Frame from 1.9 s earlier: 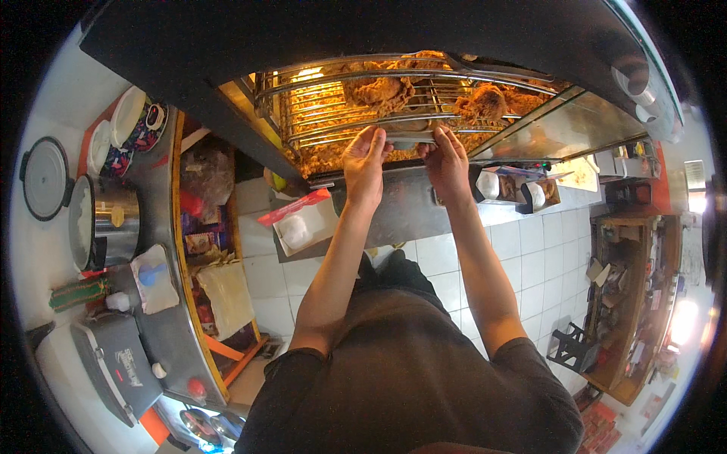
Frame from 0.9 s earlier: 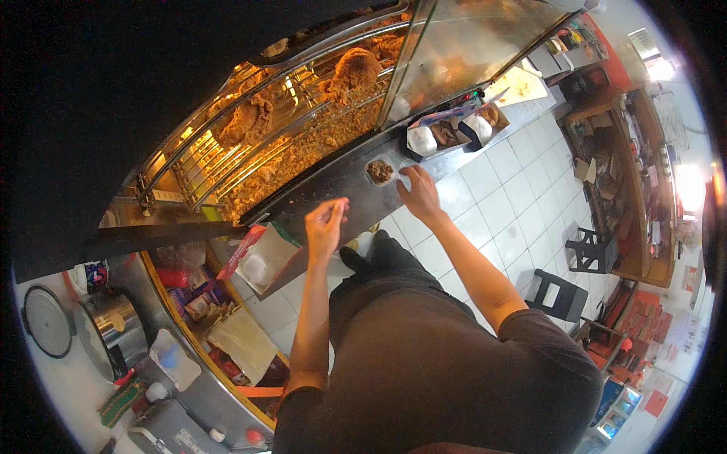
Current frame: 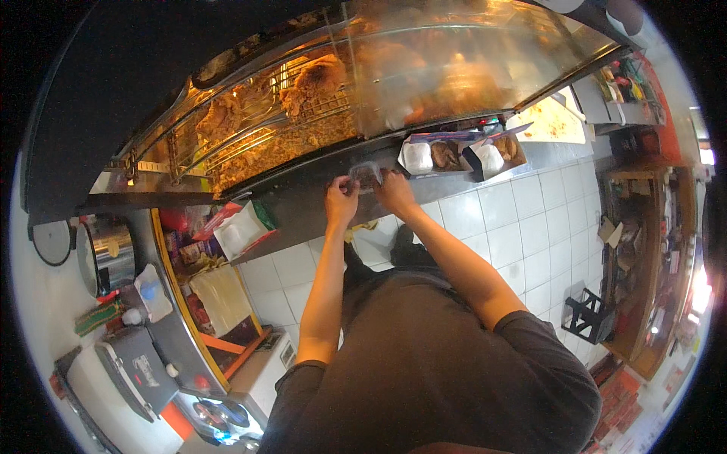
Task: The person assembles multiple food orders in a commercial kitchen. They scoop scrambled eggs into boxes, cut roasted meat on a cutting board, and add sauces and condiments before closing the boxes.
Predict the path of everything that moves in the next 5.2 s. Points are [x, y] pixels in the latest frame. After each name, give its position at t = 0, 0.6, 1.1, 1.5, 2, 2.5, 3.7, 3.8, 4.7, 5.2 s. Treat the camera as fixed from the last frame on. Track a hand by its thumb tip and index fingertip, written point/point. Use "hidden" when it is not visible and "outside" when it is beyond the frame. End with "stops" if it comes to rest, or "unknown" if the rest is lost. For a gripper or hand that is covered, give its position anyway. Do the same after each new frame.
small clear plastic lid: [363, 175] [362, 175] [365, 179] [367, 183] [395, 183] [397, 188] [594, 163] [604, 157] [620, 118] [615, 111]
small plastic cup of relish: [363, 179] [362, 180] [365, 183] [367, 186] [395, 185] [396, 190] [594, 164] [604, 158] [620, 118] [615, 111]
purple box with rice and dark roasted chicken: [431, 155] [431, 155] [431, 155] [431, 155] [431, 155] [430, 157] [631, 150] [639, 148] [628, 107] [617, 100]
purple box with rice and golden chicken: [496, 153] [496, 153] [496, 153] [496, 153] [495, 152] [492, 159] [639, 166] [646, 168] [637, 119] [628, 110]
white paper receipt: outside outside outside [636, 92] [473, 173] hidden [622, 174] [635, 174] hidden hidden
left hand: [357, 182]/[344, 173] [356, 183]/[344, 169] [383, 185]/[373, 159] [373, 191]/[369, 163] [402, 204]/[398, 164] [403, 206]/[396, 168] [600, 179]/[591, 146] [607, 171]/[603, 142] [627, 125]/[613, 110] [621, 115]/[607, 103]
right hand: [373, 183]/[380, 173] [373, 185]/[367, 166] [575, 84]/[558, 78] [636, 80]/[624, 66] [459, 159]/[467, 163] [455, 160]/[457, 156] [622, 155]/[622, 158] [632, 155]/[632, 158] [626, 116]/[624, 117] [616, 108]/[613, 107]

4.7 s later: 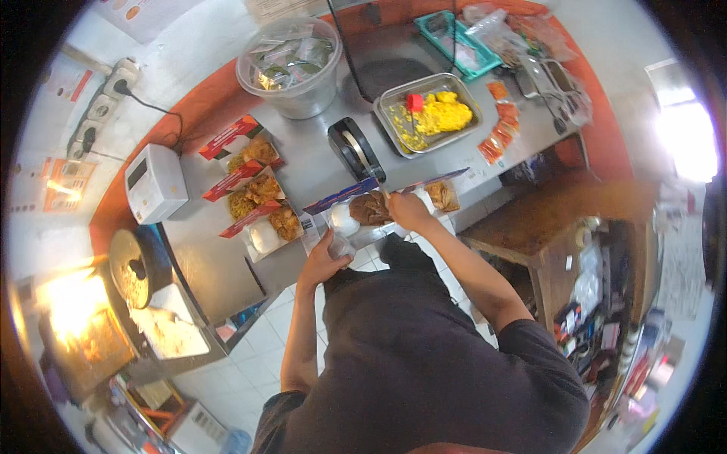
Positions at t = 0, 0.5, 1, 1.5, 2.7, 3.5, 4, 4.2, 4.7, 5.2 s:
small clear plastic lid: [338, 245] [324, 231] [303, 255] [290, 264] [361, 226] [372, 230] [437, 209] [457, 205] [467, 204] [458, 168]
small plastic cup of relish: [338, 246] [325, 232] [304, 256] [290, 265] [361, 227] [372, 231] [438, 211] [457, 207] [468, 206] [459, 169]
purple box with rice and dark roasted chicken: [358, 211] [336, 201] [332, 194] stops
purple box with rice and golden chicken: [433, 197] [411, 184] [408, 181] [398, 182] stops
white paper receipt: hidden hidden hidden hidden [419, 237] [443, 193] [427, 179] [428, 178] [435, 170] [437, 171]
left hand: [349, 258]/[330, 229] [336, 240]/[312, 222] [324, 261]/[303, 241] [308, 274]/[287, 247] [361, 244]/[355, 214] [370, 248]/[361, 215] [430, 236]/[425, 198] [447, 232]/[441, 196] [458, 230]/[448, 195] [392, 224]/[384, 214]
right hand: [391, 208]/[393, 208] [367, 200]/[366, 196] [375, 195]/[383, 191] [337, 251]/[321, 242] [416, 238]/[418, 226] [446, 200]/[447, 177] [434, 185]/[426, 158] [430, 184]/[422, 159] [442, 185]/[439, 168] [467, 170]/[464, 163]

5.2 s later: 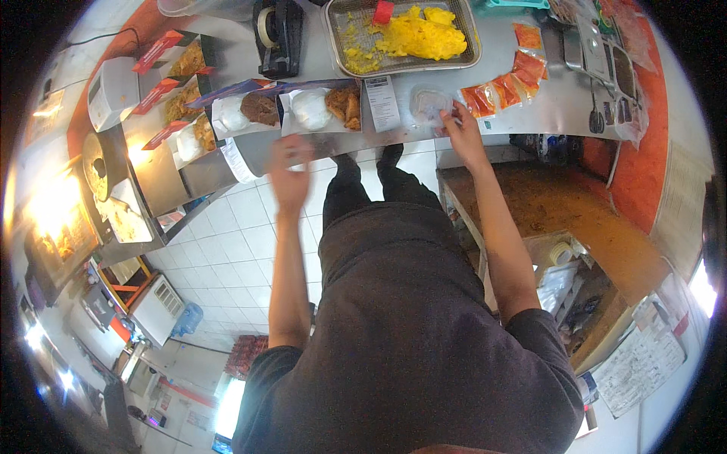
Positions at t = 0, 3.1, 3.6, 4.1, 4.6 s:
green sauce packet: hidden hidden [324, 192] [309, 133] [290, 124]
green sauce packet: hidden hidden [277, 240] [217, 158] [226, 128]
right hand: [440, 113]/[445, 103] [388, 187]/[387, 171] [327, 183]/[329, 173] [314, 142]/[309, 131] [298, 137]/[294, 128]

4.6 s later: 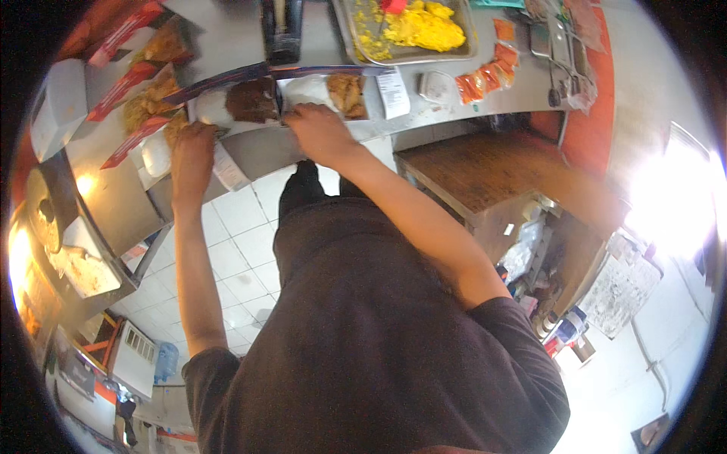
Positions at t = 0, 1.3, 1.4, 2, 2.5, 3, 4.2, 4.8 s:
black-handled scissors: [553, 91] [553, 91] [553, 91] [550, 86] [572, 124] [586, 126] [563, 113] [560, 109]
dark brown sauce packet: hidden hidden hidden [562, 89] [562, 89] [550, 98] [542, 106] [537, 107]
dark brown sauce packet: hidden hidden hidden [571, 87] [571, 87] [561, 88] [555, 96] [551, 97]
dark brown sauce packet: hidden hidden hidden [577, 85] [577, 85] [568, 82] [561, 89] [557, 89]
left hand: [208, 136]/[211, 128] [244, 8]/outside [278, 8]/outside [492, 115]/[484, 106] [547, 95]/[543, 80] [547, 95]/[545, 70] [537, 103]/[539, 87] [533, 105]/[533, 90]
right hand: [300, 130]/[291, 121] [422, 163]/[421, 152] [436, 163]/[436, 152] [540, 97]/[542, 89] [559, 131]/[549, 117] [573, 131]/[563, 131] [552, 123]/[542, 122] [547, 117]/[541, 120]

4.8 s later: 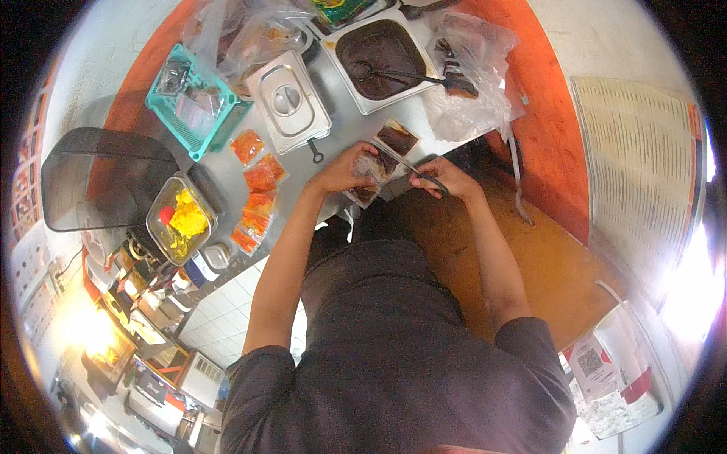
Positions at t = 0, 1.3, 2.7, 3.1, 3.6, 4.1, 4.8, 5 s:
black-handled scissors: [413, 169] [276, 304] [310, 255] [370, 177] [353, 173] stops
dark brown sauce packet: [363, 193] [267, 296] [294, 274] [214, 299] [179, 295] [156, 284] stops
dark brown sauce packet: [383, 163] [243, 250] [277, 231] [195, 283] [173, 275] stops
left hand: [371, 184]/[375, 154] [260, 282]/[238, 238] [289, 269]/[264, 214] [207, 294]/[187, 278] [180, 288]/[169, 286] [147, 294]/[141, 294] [219, 279]/[207, 253] [220, 267]/[210, 244]
right hand: [412, 184]/[416, 185] [356, 270]/[344, 241] [354, 251]/[352, 234] [401, 181]/[402, 160] [349, 188]/[353, 177] [254, 245]/[253, 237] [185, 225]/[186, 222] [203, 229]/[202, 225]

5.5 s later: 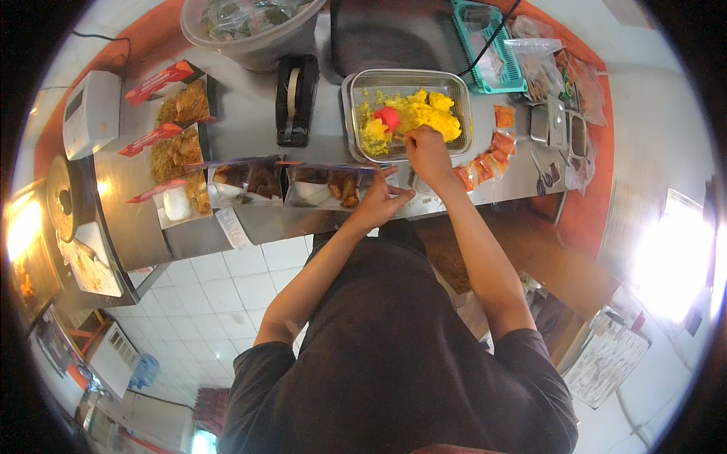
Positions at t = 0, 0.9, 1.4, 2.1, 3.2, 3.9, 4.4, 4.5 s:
red scoop: [387, 118] [372, 126] [382, 125] [382, 128] [387, 131] [342, 178] [350, 185] [370, 180]
left hand: [412, 194]/[390, 172] [406, 199]/[389, 161] [407, 202]/[393, 164] [404, 201]/[395, 163] [400, 203]/[384, 164] [338, 262]/[345, 239] [310, 254]/[309, 236] [291, 249]/[291, 232]
right hand: [407, 140]/[406, 138] [395, 158]/[392, 155] [406, 145]/[402, 141] [403, 147]/[398, 140] [414, 148]/[411, 149] [370, 199]/[370, 194] [378, 208]/[377, 200] [395, 210]/[392, 204]

